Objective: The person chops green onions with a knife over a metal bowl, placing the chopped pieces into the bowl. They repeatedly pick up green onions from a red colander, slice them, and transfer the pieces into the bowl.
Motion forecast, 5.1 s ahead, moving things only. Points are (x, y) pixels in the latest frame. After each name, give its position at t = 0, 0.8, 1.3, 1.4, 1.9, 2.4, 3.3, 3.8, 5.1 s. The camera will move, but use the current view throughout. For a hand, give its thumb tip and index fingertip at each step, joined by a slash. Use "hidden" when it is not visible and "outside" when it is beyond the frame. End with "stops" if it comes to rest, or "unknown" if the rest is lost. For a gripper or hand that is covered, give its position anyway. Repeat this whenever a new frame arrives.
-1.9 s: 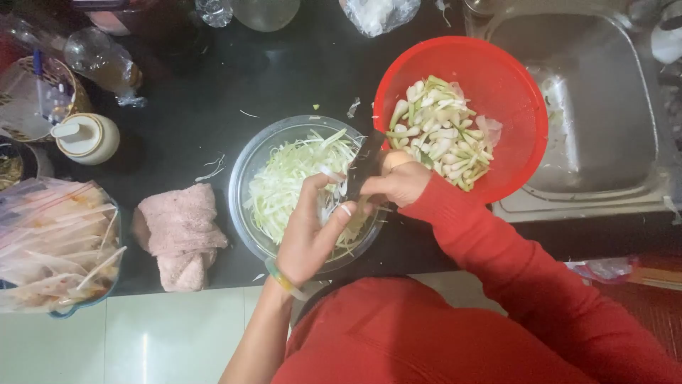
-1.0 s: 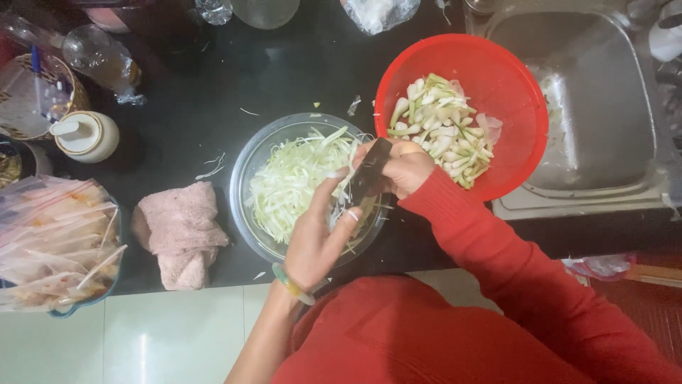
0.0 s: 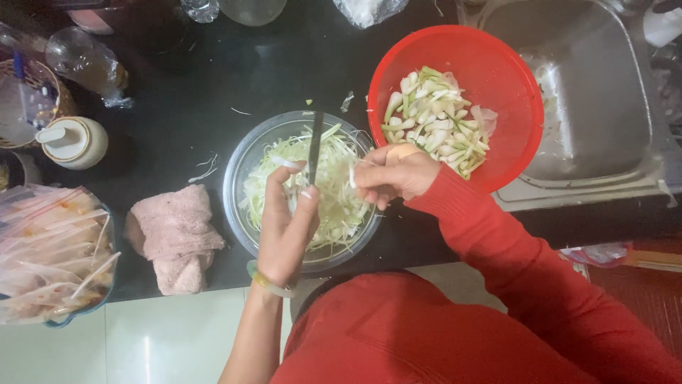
kitchen knife with dark blade and wooden handle: (311, 179) (348, 180) (318, 188) (316, 190) (333, 186) (373, 182) (334, 187) (355, 184) (543, 211)
green onion piece: (354, 176) (338, 181) hidden hidden hidden hidden hidden hidden hidden
green onion with long stalk: hidden hidden hidden hidden (418, 87) (369, 134) (366, 154) (386, 140) (589, 209)
left hand: (312, 192)/(303, 170) (345, 204)/(337, 171) (317, 203)/(295, 170) (316, 204)/(293, 171) (335, 202)/(314, 167) (372, 205)/(360, 157) (332, 189)/(319, 167) (361, 200)/(350, 170) (545, 229)/(547, 181)
right hand: (353, 180)/(354, 181) (354, 181)/(362, 180) (355, 175)/(347, 172) (378, 128)/(367, 129) (411, 96)/(418, 94) (367, 140)/(368, 131) (369, 166)/(361, 161) (369, 151)/(366, 144) (573, 205)/(580, 203)

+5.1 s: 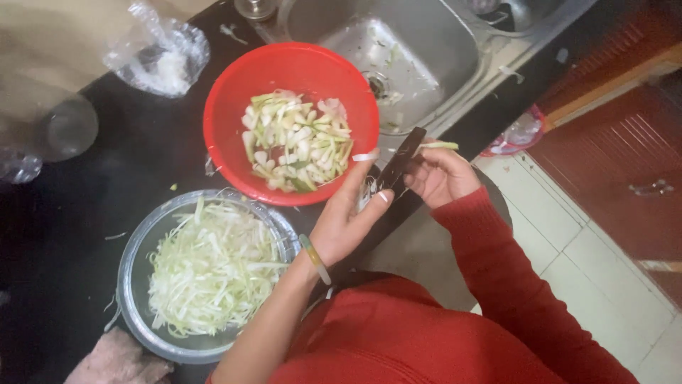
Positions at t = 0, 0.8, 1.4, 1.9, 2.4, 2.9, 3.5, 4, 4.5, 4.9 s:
kitchen knife with dark blade and wooden handle: (388, 178) (238, 247) (174, 269) (216, 255) (210, 262) (186, 263) (229, 253) (219, 264) (232, 261) (225, 267)
green onion with long stalk: (433, 146) (234, 227) (236, 257) (208, 223) (208, 218) (222, 246) (229, 233) (227, 232) (230, 242) (240, 249)
left hand: (394, 194)/(379, 149) (246, 273)/(214, 244) (178, 280)/(160, 256) (226, 279)/(203, 250) (213, 278)/(202, 252) (191, 275)/(182, 257) (232, 274)/(206, 248) (221, 276)/(205, 245) (235, 280)/(206, 251) (223, 294)/(205, 264)
right hand: (420, 149)/(424, 145) (252, 238)/(254, 240) (245, 265)/(237, 261) (215, 232)/(213, 220) (208, 223)/(206, 211) (228, 251)/(221, 247) (238, 236)/(232, 229) (233, 229)/(228, 223) (234, 242)/(226, 228) (248, 252)/(239, 240)

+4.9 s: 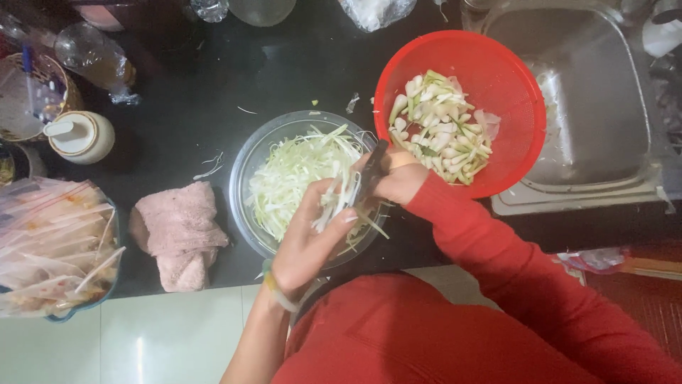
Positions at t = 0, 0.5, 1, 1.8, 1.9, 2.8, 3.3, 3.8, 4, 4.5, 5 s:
kitchen knife with dark blade and wooden handle: (361, 192) (312, 180) (306, 185) (337, 184) (340, 184) (351, 176) (385, 179) (339, 165) (364, 179) (343, 167) (354, 173)
green onion with white bulb: hidden hidden hidden hidden hidden hidden (369, 136) (353, 184) (351, 151) (345, 175) (346, 153)
left hand: (349, 213)/(344, 179) (319, 202)/(293, 173) (311, 203)/(301, 172) (342, 201)/(328, 173) (344, 199)/(329, 171) (356, 197)/(334, 161) (380, 205)/(360, 154) (346, 190)/(330, 152) (362, 201)/(346, 160) (344, 183)/(324, 151) (355, 192)/(338, 155)
right hand: (356, 193)/(352, 178) (371, 137)/(379, 134) (462, 107)/(475, 120) (628, 76)/(640, 92) (588, 106)/(621, 110) (454, 125)/(450, 114) (374, 141)/(368, 126) (361, 184)/(346, 164) (353, 155)/(345, 132) (350, 177)/(346, 164) (354, 150)/(351, 133)

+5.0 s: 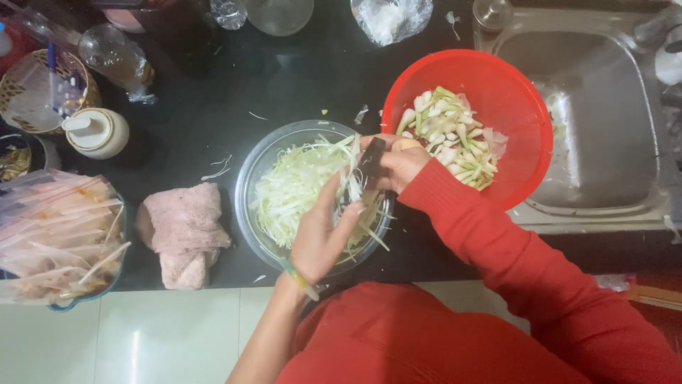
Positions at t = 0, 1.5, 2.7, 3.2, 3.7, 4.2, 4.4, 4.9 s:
kitchen knife with dark blade and wooden handle: (360, 183) (356, 187) (313, 183) (308, 196) (342, 191) (337, 188) (339, 191) (345, 189)
green onion with white bulb: (354, 163) (348, 183) hidden hidden hidden hidden hidden hidden
thin green onion strip: hidden hidden hidden (338, 149) (329, 156) (334, 160) (340, 164) (337, 182)
left hand: (360, 202)/(345, 165) (354, 199)/(343, 166) (316, 204)/(296, 175) (309, 218)/(300, 190) (348, 213)/(329, 165) (339, 208)/(326, 167) (341, 212)/(332, 174) (342, 210)/(330, 178)
right hand: (361, 160)/(359, 143) (357, 179)/(359, 170) (360, 150)/(355, 155) (342, 160)/(345, 154) (334, 167)/(338, 160) (341, 172)/(337, 167) (335, 163)/(337, 161) (348, 179)/(349, 171)

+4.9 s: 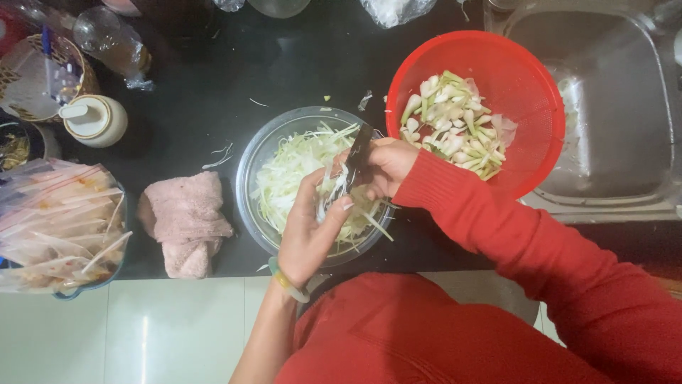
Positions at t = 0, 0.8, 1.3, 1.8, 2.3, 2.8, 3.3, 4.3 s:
kitchen knife with dark blade and wooden handle: (348, 178) (327, 179) (316, 182) (341, 179) (325, 177) (370, 172) (364, 175) (373, 213)
green onion with round bulb: hidden hidden hidden hidden (475, 108) (377, 137) (383, 153) (399, 177)
left hand: (345, 200)/(333, 166) (329, 203)/(302, 162) (342, 197)/(304, 164) (345, 193)/(310, 158) (334, 193)/(301, 159) (370, 191)/(354, 152) (365, 196)/(356, 155) (383, 202)/(393, 169)
right hand: (352, 168)/(352, 159) (362, 193)/(354, 166) (471, 126)/(475, 122) (463, 123)/(460, 110) (473, 119)/(471, 107) (390, 132)/(385, 133) (386, 154)/(382, 153) (400, 198)/(402, 178)

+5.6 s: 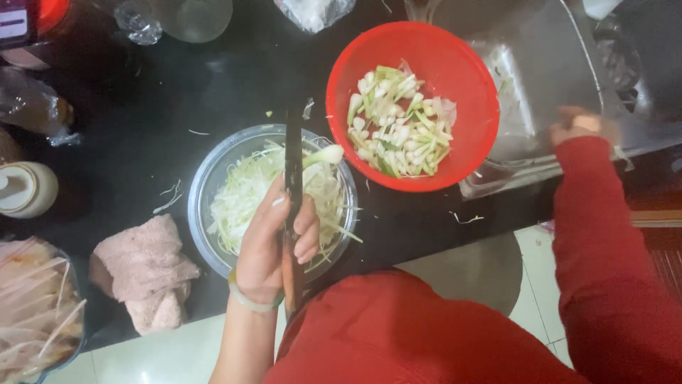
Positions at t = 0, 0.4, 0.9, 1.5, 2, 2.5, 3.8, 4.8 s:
kitchen knife with dark blade and wooden handle: (293, 203) (299, 205) (289, 214) (314, 210) (308, 206) (324, 209) (315, 198) (315, 193)
green onion with round bulb: (323, 157) (329, 167) (313, 201) (305, 172) (303, 177) (313, 172) (311, 193) (313, 166)
left hand: (288, 201)/(306, 167) (295, 205)/(311, 174) (285, 213)/(301, 183) (320, 234)/(296, 187) (316, 234)/(294, 194) (327, 239)/(304, 195) (311, 218)/(293, 182) (317, 211)/(303, 175)
right hand: (560, 118)/(567, 118) (533, 57)/(547, 25) (327, 203)/(315, 193) (314, 171)/(303, 154) (318, 183)/(303, 159) (326, 179)/(310, 157) (325, 199)/(312, 187) (319, 174)/(317, 160)

